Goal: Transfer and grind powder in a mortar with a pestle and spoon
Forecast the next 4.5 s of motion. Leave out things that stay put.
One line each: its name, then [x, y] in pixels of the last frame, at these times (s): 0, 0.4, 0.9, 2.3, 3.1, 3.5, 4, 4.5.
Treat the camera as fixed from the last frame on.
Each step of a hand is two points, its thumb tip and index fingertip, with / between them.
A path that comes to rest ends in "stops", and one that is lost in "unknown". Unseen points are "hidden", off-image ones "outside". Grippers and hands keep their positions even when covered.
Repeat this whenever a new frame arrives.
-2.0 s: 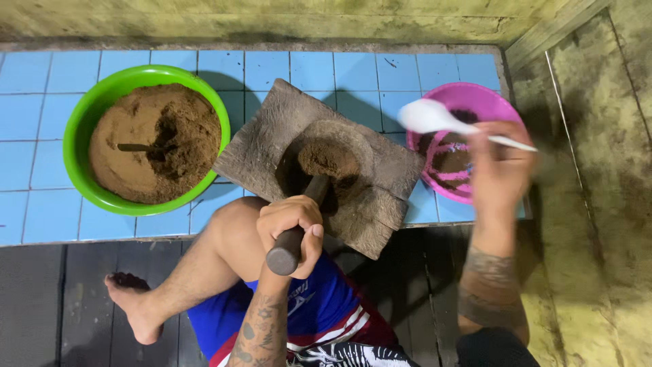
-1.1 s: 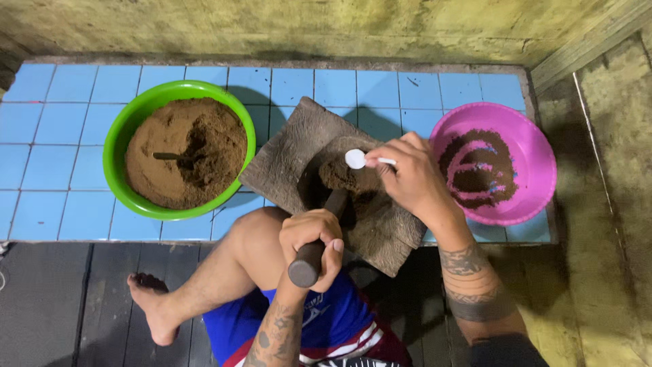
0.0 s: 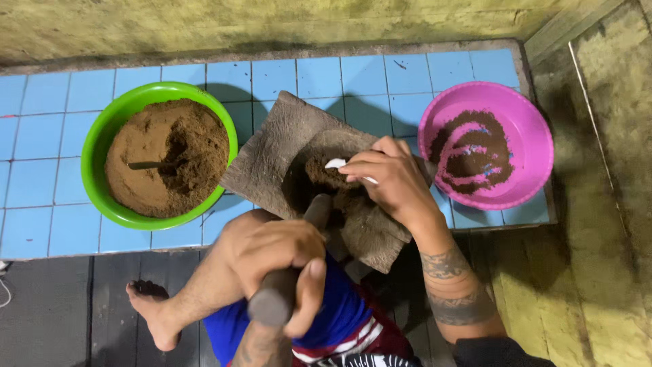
dark wooden pestle: [297, 251] [302, 232] [296, 238] [300, 237] [299, 260] [301, 273] [297, 272] [290, 274]
white plastic spoon: [350, 170] [371, 162] [348, 178] [344, 175] [346, 163] [353, 165] [344, 172] [348, 176]
left hand: [326, 255]/[303, 277] [320, 228]/[306, 249] [309, 235]/[306, 256] [313, 241]/[314, 257] [325, 271]/[321, 293] [329, 291]/[313, 308] [319, 290]/[304, 311] [309, 290]/[310, 316]
right hand: [354, 177]/[340, 174] [367, 156]/[372, 158] [356, 191]/[351, 189] [347, 179]/[343, 181] [347, 169]/[341, 171] [361, 164]/[351, 171] [353, 174]/[341, 182] [348, 178]/[351, 184]

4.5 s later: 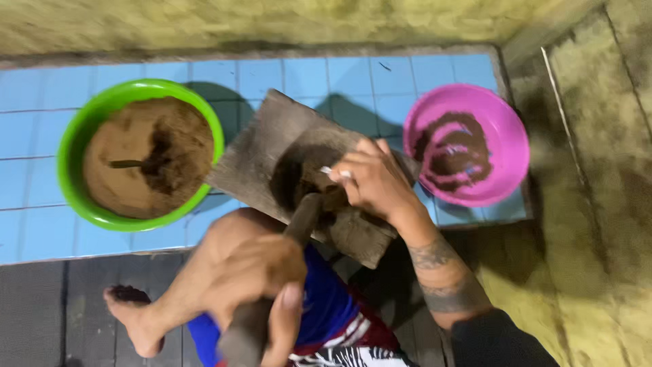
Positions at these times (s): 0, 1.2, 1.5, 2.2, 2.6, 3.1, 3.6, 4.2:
dark wooden pestle: [278, 267] [288, 254] [281, 232] [278, 264] [284, 264] [289, 260] [282, 255] [284, 265]
white plastic spoon: [335, 172] [337, 162] [337, 170] [341, 154] [334, 175] [336, 167] [332, 174] [338, 165]
left hand: [297, 282]/[299, 308] [312, 268]/[302, 291] [292, 231]/[283, 255] [301, 274]/[302, 297] [298, 288]/[278, 295] [310, 273]/[303, 289] [308, 268]/[296, 290] [313, 287]/[306, 312]
right hand: [335, 174]/[338, 181] [334, 162]/[339, 159] [345, 181]/[330, 173] [338, 156]/[334, 156] [341, 179]/[333, 181] [339, 171]/[334, 170] [334, 180]/[325, 181] [337, 165]/[340, 174]

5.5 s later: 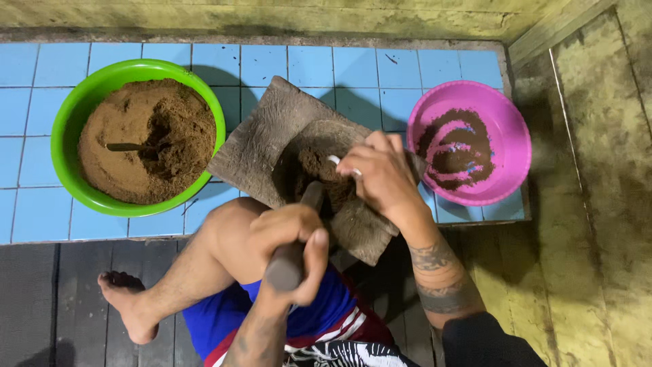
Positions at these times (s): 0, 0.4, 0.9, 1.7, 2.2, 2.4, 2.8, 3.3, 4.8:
dark wooden pestle: [298, 230] [290, 221] [287, 211] [308, 231] [280, 217] [278, 219] [278, 218] [278, 221] [291, 218]
white plastic spoon: [343, 165] [338, 159] [350, 153] [351, 160] [342, 180] [336, 173] [338, 176] [341, 170] [494, 155]
left hand: [323, 229]/[308, 256] [305, 223]/[296, 242] [304, 207]/[300, 232] [334, 237]/[318, 259] [303, 217]/[290, 240] [298, 213]/[287, 240] [298, 214]/[287, 239] [296, 216]/[288, 242] [299, 225]/[278, 245]
right hand: [347, 168]/[340, 170] [361, 170]/[329, 161] [345, 151]/[350, 157] [345, 161]/[348, 161] [340, 179]/[339, 181] [335, 173]/[330, 174] [338, 178]/[331, 176] [343, 175]/[330, 170] [495, 156]/[496, 146]

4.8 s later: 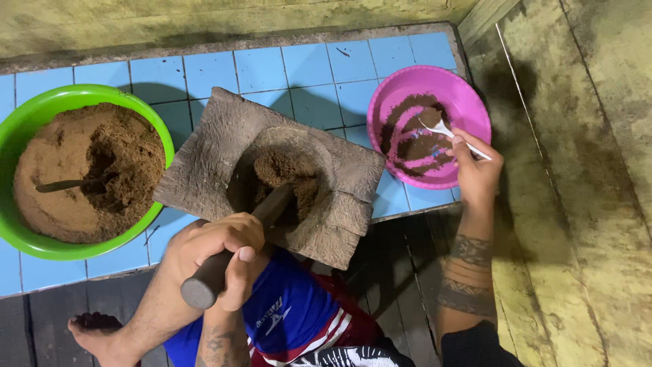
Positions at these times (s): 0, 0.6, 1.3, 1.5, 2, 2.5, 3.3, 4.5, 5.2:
dark wooden pestle: [242, 238] [244, 237] [243, 237] [241, 238] [227, 245] [235, 242] [247, 251] [221, 275] [233, 240]
white plastic spoon: [454, 137] [438, 145] [444, 138] [448, 143] [389, 132] [286, 164] [314, 140] [281, 174] [300, 157]
left hand: [251, 244]/[233, 268] [251, 244]/[237, 267] [249, 247]/[238, 260] [248, 248]/[234, 264] [244, 244]/[239, 262] [255, 240]/[251, 261] [279, 251]/[254, 281] [240, 300]/[228, 323] [243, 247]/[241, 263]
right hand: [456, 138]/[455, 127] [437, 151]/[441, 143] [442, 150]/[445, 136] [448, 151]/[450, 140] [399, 130]/[396, 128] [286, 162]/[289, 173] [311, 138]/[310, 140] [284, 183]/[277, 179] [301, 156]/[298, 159]

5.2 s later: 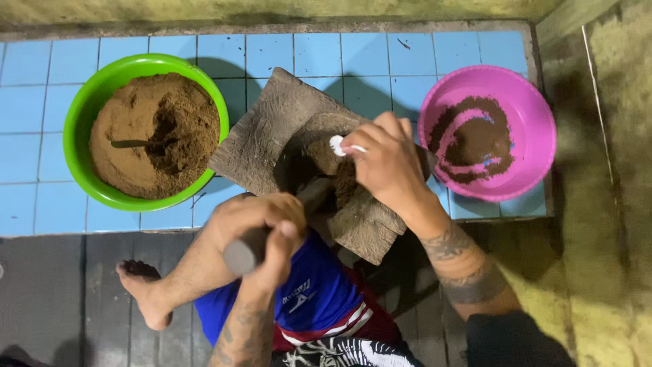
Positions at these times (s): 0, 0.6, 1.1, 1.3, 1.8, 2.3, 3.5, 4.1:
dark wooden pestle: [280, 220] [273, 258] [275, 262] [296, 212] [277, 265] [281, 246] [271, 208] [291, 220]
white plastic spoon: [347, 147] [345, 149] [342, 142] [337, 159] [347, 153] [351, 140] [341, 194] [359, 144]
left hand: [290, 228]/[284, 243] [310, 278]/[296, 298] [302, 295]/[292, 320] [318, 214]/[309, 234] [307, 288]/[291, 311] [317, 258]/[302, 284] [282, 197]/[277, 216] [312, 221]/[296, 234]
right hand: [348, 145]/[345, 148] [345, 150]/[342, 155] [350, 144]/[339, 144] [349, 169]/[341, 168] [357, 150]/[345, 161] [347, 139]/[352, 141] [338, 196]/[344, 194] [356, 135]/[365, 145]

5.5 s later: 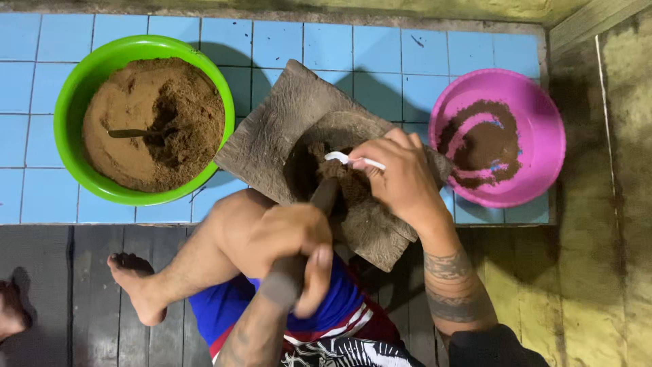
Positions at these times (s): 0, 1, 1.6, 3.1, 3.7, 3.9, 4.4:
dark wooden pestle: [306, 234] [289, 276] [302, 249] [314, 264] [312, 233] [294, 258] [295, 249]
white plastic spoon: [354, 160] [366, 159] [346, 157] [367, 150] [376, 150] [367, 167] [353, 173]
left hand: [331, 248]/[324, 268] [315, 296]/[300, 309] [328, 272]/[315, 277] [345, 279]/[327, 294] [341, 238]/[324, 256] [327, 275]/[305, 287] [292, 271]/[291, 275]
right hand: [352, 163]/[351, 164] [370, 157]/[368, 159] [354, 169]/[338, 162] [375, 155]/[363, 155] [375, 151]/[376, 152] [363, 169]/[366, 172] [366, 189]/[356, 179]

